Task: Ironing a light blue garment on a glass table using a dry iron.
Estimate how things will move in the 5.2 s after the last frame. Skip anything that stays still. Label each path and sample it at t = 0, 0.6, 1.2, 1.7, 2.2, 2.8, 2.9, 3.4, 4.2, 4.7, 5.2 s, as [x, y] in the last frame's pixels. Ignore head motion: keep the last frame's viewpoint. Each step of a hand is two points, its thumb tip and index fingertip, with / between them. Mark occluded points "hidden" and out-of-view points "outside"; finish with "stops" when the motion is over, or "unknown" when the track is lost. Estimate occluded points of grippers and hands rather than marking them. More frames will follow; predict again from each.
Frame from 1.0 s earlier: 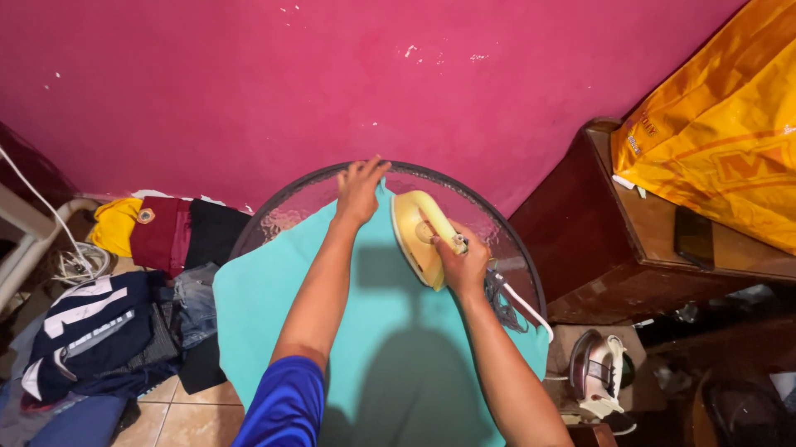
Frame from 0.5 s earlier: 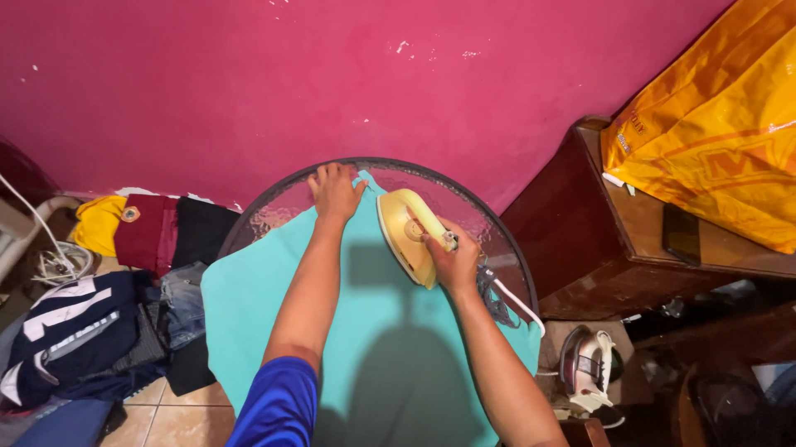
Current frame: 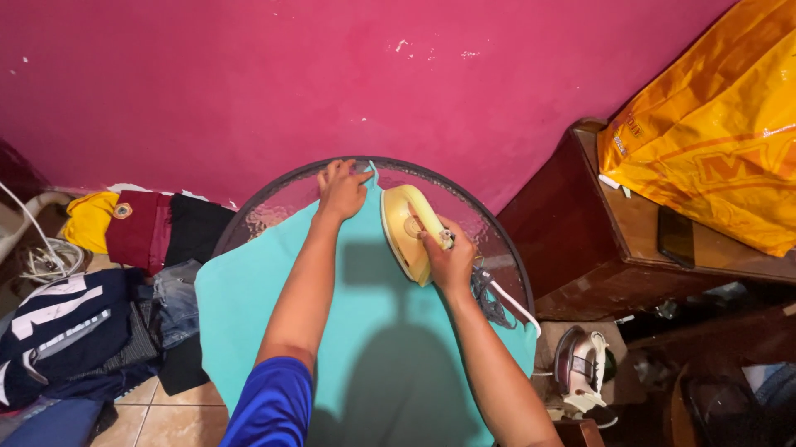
pale yellow dry iron: [410, 231] [409, 235] [407, 233] [401, 219] [391, 214] [393, 211] [394, 206] [394, 207] [413, 207] [394, 209] [401, 203]
left hand: [362, 186]/[371, 177] [364, 183]/[362, 169] [360, 184]/[359, 175] [370, 233]/[352, 209] [367, 234]/[343, 207] stops
right hand: [424, 234]/[436, 217] [419, 238]/[433, 220] [420, 236]/[433, 217] [411, 223]/[420, 200] [406, 218]/[413, 195] [403, 211]/[410, 187] [407, 208]/[414, 186] [390, 210]/[401, 182] [424, 207]/[436, 186] [403, 209]/[412, 186] [410, 204]/[423, 184]

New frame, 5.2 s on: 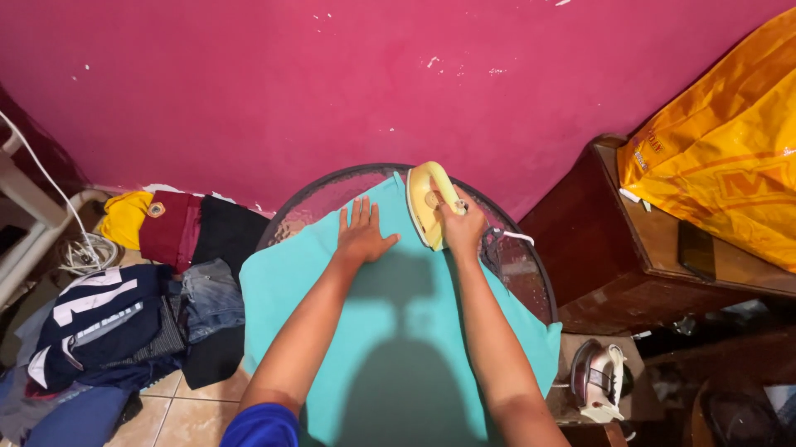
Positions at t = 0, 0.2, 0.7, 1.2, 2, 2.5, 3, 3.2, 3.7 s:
pale yellow dry iron: [432, 202] [428, 205] [427, 205] [425, 203] [421, 202] [421, 203] [420, 204] [419, 207] [416, 211]
left hand: [399, 235]/[374, 206] [399, 235]/[374, 206] [399, 234]/[374, 206] [399, 234]/[374, 206] [398, 234]/[374, 205] [398, 234]/[373, 205] [398, 233]/[374, 205] [397, 233]/[372, 204] [398, 234]/[359, 200]

